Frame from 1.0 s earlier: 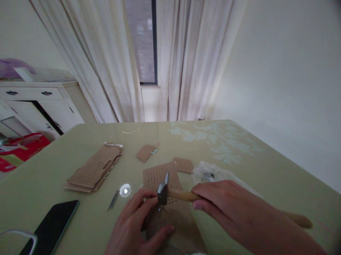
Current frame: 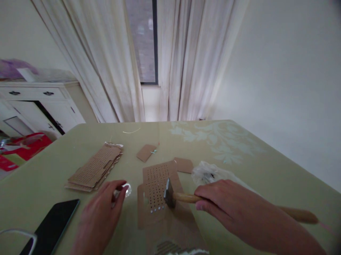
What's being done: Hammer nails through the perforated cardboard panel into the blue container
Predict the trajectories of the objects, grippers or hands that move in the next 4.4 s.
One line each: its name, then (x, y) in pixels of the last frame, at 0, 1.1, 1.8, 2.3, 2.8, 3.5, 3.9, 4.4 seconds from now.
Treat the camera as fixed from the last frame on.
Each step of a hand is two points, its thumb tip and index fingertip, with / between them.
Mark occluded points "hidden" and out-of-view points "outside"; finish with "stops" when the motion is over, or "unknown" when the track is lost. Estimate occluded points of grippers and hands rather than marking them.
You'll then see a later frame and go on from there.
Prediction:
wooden-handled hammer: (193, 199) (199, 196) (198, 195) (198, 195) (198, 196) (198, 196) (198, 196) (202, 182)
steel nail: (124, 186) (161, 199) (162, 199) stops
left hand: (126, 190)/(126, 188) (161, 200)/(160, 202) (163, 202)/(161, 202) (162, 202)/(160, 202) (164, 202)/(162, 203) stops
right hand: (197, 202)/(198, 208) (201, 198)/(207, 205) stops

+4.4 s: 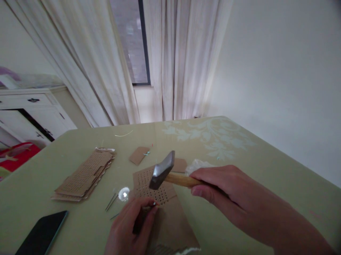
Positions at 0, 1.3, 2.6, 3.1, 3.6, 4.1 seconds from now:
wooden-handled hammer: (190, 182) (183, 195) (183, 196) (185, 193) (179, 203) hidden
left hand: (156, 207)/(154, 206) (155, 208)/(154, 210) (158, 209)/(157, 211) (158, 211)/(158, 211) (165, 220)/(157, 204) (163, 222)/(157, 200)
right hand: (189, 185)/(191, 193) (188, 200)/(191, 208) (186, 200)/(191, 209) (186, 199)/(191, 207) (184, 204)/(189, 211) unknown

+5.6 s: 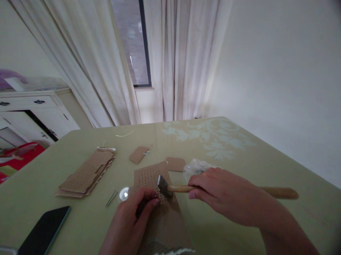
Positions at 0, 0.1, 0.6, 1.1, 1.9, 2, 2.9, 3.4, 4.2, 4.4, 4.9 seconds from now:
wooden-handled hammer: (188, 189) (188, 189) (186, 181) (185, 185) (185, 186) (183, 195) (182, 193) (188, 188) (191, 188) stops
steel nail: (157, 196) (157, 196) (157, 198) (158, 199) (158, 201) (158, 201) (159, 206) (159, 210) stops
steel nail: (112, 199) (112, 199) (112, 199) (112, 199) (112, 199) (112, 199) (112, 199) (117, 194) (122, 188) (130, 183) (161, 199)
left hand: (158, 197)/(158, 200) (157, 197)/(159, 200) (157, 199)/(159, 201) (157, 201)/(159, 204) (158, 203)/(160, 208) (159, 204)/(160, 211) (166, 216)/(162, 197) (132, 189)/(133, 185) (120, 189)/(123, 190) (135, 184)/(134, 185) (161, 199)/(163, 203)
right hand: (188, 193)/(194, 197) (188, 193)/(194, 197) (187, 185)/(195, 196) (185, 190)/(192, 201) (187, 191)/(194, 202) (186, 196)/(196, 207) (184, 198)/(192, 205) (188, 192)/(196, 201) (189, 191)/(198, 200) (192, 190)/(202, 199) (192, 192)/(198, 197)

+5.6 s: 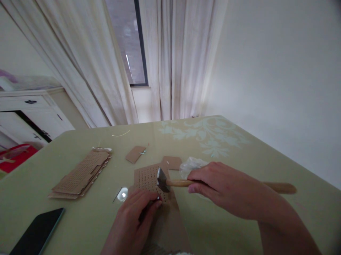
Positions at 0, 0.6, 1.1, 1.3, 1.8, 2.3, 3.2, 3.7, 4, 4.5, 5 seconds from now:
wooden-handled hammer: (187, 183) (187, 178) (186, 191) (187, 181) (184, 192) (181, 193) (188, 185) (194, 181) (193, 181) (193, 182) (194, 178)
steel nail: (158, 198) (160, 199) (161, 201) (161, 202) hidden hidden (160, 208) hidden hidden hidden hidden
steel nail: (117, 196) (117, 196) (117, 196) (117, 196) (117, 196) (117, 196) (115, 191) (163, 194) (165, 197) (166, 197) (167, 200)
left hand: (158, 200)/(161, 204) (158, 201)/(162, 205) (159, 202)/(162, 210) (159, 202)/(165, 206) (160, 205)/(164, 207) (166, 220)/(159, 200) (113, 191)/(113, 196) (159, 196)/(161, 198) (164, 198)/(165, 200) (165, 198)/(167, 202) (165, 199)/(167, 203)
right hand: (186, 187)/(193, 193) (187, 182)/(193, 192) (188, 192)/(196, 202) (186, 186)/(197, 197) (186, 195)/(195, 202) (185, 197)/(190, 201) (188, 189)/(195, 197) (192, 185)/(202, 195) (193, 186)/(199, 193) (193, 186)/(202, 195) (194, 184)/(203, 197)

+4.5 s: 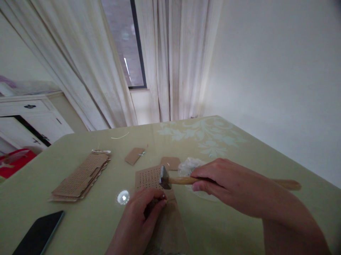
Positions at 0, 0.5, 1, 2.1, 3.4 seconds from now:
wooden-handled hammer: (190, 181) (191, 177) (189, 193) (193, 179) (181, 182)
perforated cardboard panel: (153, 196) (153, 196) (153, 196) (159, 200) (155, 201)
steel nail: (164, 197) (165, 200) hidden hidden (165, 214)
left hand: (163, 199)/(166, 202) (163, 199)/(166, 203) (163, 203)/(167, 209) (165, 205)/(164, 184) (144, 204)/(148, 200)
right hand: (190, 185)/(199, 194) (190, 183)/(200, 195) (190, 192)/(198, 201) (193, 185)/(200, 199) (179, 181)/(175, 168)

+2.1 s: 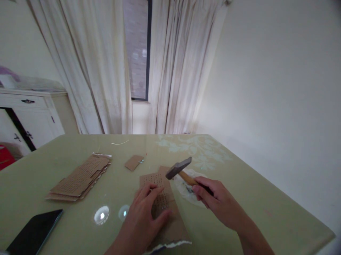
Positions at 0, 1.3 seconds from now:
wooden-handled hammer: (191, 181) (176, 190)
left hand: (165, 205)/(164, 188) (147, 204)/(146, 204)
right hand: (191, 185)/(195, 198) (175, 189)/(171, 177)

